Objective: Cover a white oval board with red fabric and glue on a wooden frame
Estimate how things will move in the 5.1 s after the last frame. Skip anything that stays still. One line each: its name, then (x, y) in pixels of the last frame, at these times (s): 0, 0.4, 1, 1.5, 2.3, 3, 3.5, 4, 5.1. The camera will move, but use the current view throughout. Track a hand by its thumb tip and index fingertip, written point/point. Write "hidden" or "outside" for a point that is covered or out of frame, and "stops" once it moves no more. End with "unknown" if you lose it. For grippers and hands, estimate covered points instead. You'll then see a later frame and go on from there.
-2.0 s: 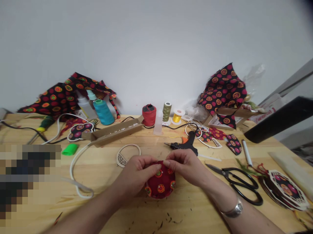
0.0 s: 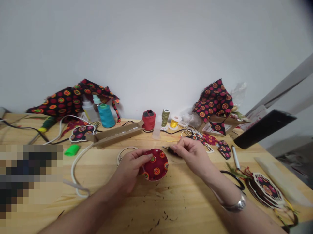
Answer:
round pad covered in red patterned fabric: (155, 164) (156, 162) (162, 173) (161, 175) (159, 174) (161, 177) (161, 177) (161, 178) (156, 165)
left hand: (156, 155)/(157, 152) (155, 155)/(156, 151) (161, 164)/(164, 160) (162, 162)/(164, 162) (160, 158)/(161, 165) (162, 162)/(162, 167) (162, 162)/(161, 168) (163, 163)/(163, 167) (156, 153)/(156, 155)
right hand: (172, 146)/(181, 154) (172, 148)/(172, 150) (166, 153)/(167, 161) (165, 157)/(166, 162) (163, 158)/(161, 163) (163, 161)/(163, 166) (162, 161)/(162, 166) (161, 162)/(163, 166) (163, 156)/(162, 162)

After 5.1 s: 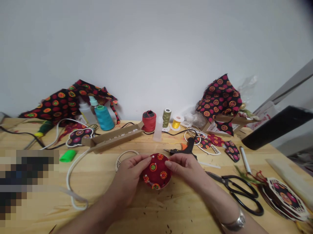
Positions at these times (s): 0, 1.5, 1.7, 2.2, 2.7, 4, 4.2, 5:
round pad covered in red patterned fabric: (157, 172) (161, 184) (162, 192) (161, 177) (163, 183) (172, 159) (158, 190) (158, 190)
wooden ring frame with lattice cutout: (127, 161) (127, 161) (127, 161) (127, 161) (127, 161) (127, 161) (127, 161) (131, 155)
left hand: (157, 158)/(157, 160) (158, 161)/(160, 168) (163, 170)/(162, 177) (158, 161)/(160, 165) (161, 164)/(163, 168) (138, 145)/(135, 167) (122, 137)/(125, 156) (137, 162)/(136, 167)
right hand: (164, 161)/(164, 168) (167, 168)/(168, 173) (166, 172)/(167, 179) (168, 163)/(168, 170) (169, 157)/(172, 173) (180, 158)/(178, 162) (168, 180)/(167, 186) (169, 160)/(173, 173)

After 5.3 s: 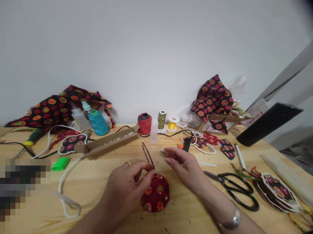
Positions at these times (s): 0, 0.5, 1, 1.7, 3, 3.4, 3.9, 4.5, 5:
wooden ring frame with lattice cutout: (148, 157) (160, 162) (160, 159) (159, 162) (153, 162) (149, 159) (146, 158) (143, 156) (136, 158)
black scissors: (232, 187) (232, 187) (232, 187) (232, 187) (226, 183) (226, 185) (211, 186) (174, 158) (177, 162)
left hand: (151, 171)/(151, 173) (153, 165)/(156, 169) (154, 163)/(156, 161) (153, 163)/(155, 156) (147, 161)/(149, 159) (145, 158)/(145, 158) (144, 157)/(140, 159) (147, 157)/(137, 159) (144, 158)/(130, 163)
right hand: (166, 159)/(163, 152) (168, 156)/(163, 154) (168, 155)/(168, 155) (167, 153)/(168, 159) (239, 183)/(221, 171) (243, 188)/(221, 173) (206, 194)/(194, 167) (171, 160)/(168, 144) (172, 169)/(176, 160)

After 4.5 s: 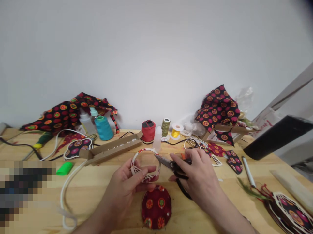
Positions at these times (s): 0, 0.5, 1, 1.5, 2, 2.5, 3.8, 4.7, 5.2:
wooden ring frame with lattice cutout: (146, 166) (139, 167) (140, 169) (141, 169) (141, 166) (142, 166) (141, 166) (140, 170) (140, 169)
left hand: (150, 167)/(140, 169) (147, 168)/(133, 173) (150, 171)/(136, 173) (150, 173)/(137, 174) (150, 172)/(137, 172) (151, 172)/(139, 171) (149, 172)/(140, 165) (133, 159)/(142, 151) (134, 157)/(139, 150)
right hand: (175, 172)/(172, 155) (175, 182)/(180, 173) (181, 185)/(176, 169) (174, 176)/(178, 166) (174, 174)/(179, 166) (175, 175)/(179, 167) (176, 177)/(177, 170) (176, 178)/(177, 171) (174, 178)/(177, 172)

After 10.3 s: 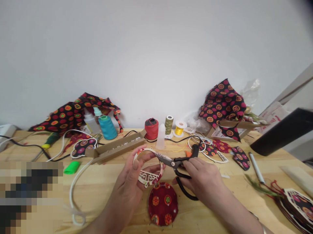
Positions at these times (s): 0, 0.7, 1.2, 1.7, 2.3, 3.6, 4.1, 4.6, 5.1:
wooden ring frame with lattice cutout: (148, 166) (147, 168) (151, 174) (150, 175) (151, 178) (161, 171) (159, 172) (163, 191) (166, 169)
black scissors: (180, 169) (183, 168) (181, 170) (181, 170) (185, 167) (189, 165) (182, 168) (187, 172) (192, 164)
left hand: (140, 156)/(146, 147) (141, 156)/(154, 154) (143, 157)/(160, 158) (144, 158)/(162, 160) (144, 159)/(163, 165) (154, 163)/(154, 178) (152, 162)/(150, 180) (161, 171)/(164, 184) (161, 171)/(163, 170)
right hand: (178, 174)/(184, 172) (179, 173)/(187, 172) (179, 175)/(184, 171) (180, 175)/(185, 172) (178, 171)/(188, 173) (175, 169)/(180, 167) (176, 175)/(185, 173) (171, 181)/(178, 173) (174, 171)/(182, 165)

